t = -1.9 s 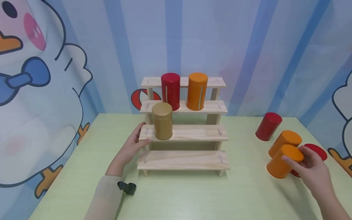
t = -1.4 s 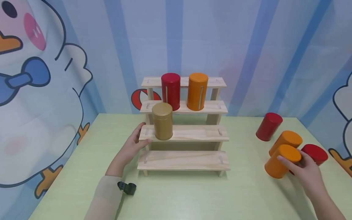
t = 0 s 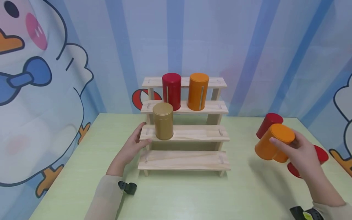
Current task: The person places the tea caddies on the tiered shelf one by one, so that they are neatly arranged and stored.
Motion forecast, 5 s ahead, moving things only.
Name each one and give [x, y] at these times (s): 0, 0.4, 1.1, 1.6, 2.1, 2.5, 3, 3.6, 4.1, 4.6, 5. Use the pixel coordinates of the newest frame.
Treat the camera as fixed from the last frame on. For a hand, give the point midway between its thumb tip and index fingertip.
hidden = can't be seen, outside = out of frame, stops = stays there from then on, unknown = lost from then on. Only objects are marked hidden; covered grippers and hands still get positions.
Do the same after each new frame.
orange tea caddy: [274, 142] [264, 128] [227, 114] [210, 110] [194, 112] [188, 117] [188, 119] stops
right hand: [269, 133] [259, 120] [224, 105] [207, 102] [190, 103] [184, 107] [184, 109] [183, 110] [183, 109] [200, 106] [230, 106]

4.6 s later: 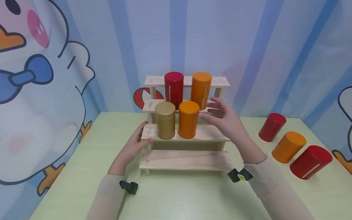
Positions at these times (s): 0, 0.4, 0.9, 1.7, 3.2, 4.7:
red tea caddy: [311, 162] [311, 162] [311, 162] [311, 162] [313, 163] [309, 148]
right hand: [202, 106] [233, 106] [273, 110] [320, 131] [310, 148] [300, 132]

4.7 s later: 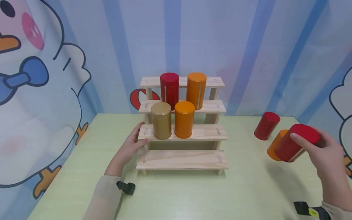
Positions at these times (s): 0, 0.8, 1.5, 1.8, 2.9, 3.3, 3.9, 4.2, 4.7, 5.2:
red tea caddy: [296, 143] [256, 122] [222, 118] [215, 118] [208, 120] stops
right hand: [292, 129] [252, 110] [221, 104] [213, 105] [205, 107] [204, 107] [206, 106] [218, 104] [246, 110] [278, 116]

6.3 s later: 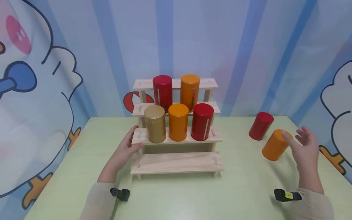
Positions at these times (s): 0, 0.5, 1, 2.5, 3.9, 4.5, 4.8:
orange tea caddy: [277, 145] [277, 145] [276, 145] [273, 132] [229, 140] [202, 144] [189, 146]
right hand: [284, 127] [280, 131] [275, 135] [268, 122] [225, 130] [198, 134] [185, 136]

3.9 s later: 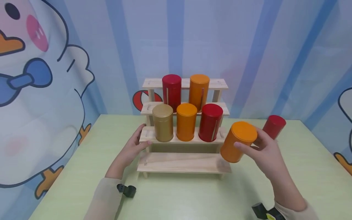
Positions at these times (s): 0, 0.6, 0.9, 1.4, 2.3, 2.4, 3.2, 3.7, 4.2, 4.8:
orange tea caddy: [238, 142] [210, 145] [196, 146] [182, 150] [175, 153] stops
right hand: [234, 132] [206, 135] [193, 136] [179, 140] [172, 142] [172, 142] [174, 140] [195, 133] [232, 118] [259, 108]

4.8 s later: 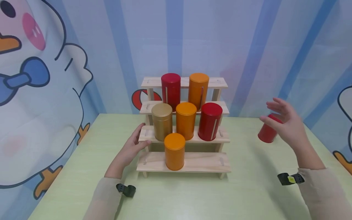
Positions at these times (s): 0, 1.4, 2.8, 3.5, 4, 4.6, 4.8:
red tea caddy: [269, 130] [269, 130] [270, 128] [266, 119] [259, 125] [242, 137] [235, 141]
right hand: [259, 107] [269, 111] [267, 118] [265, 110] [262, 115] [243, 127] [234, 130]

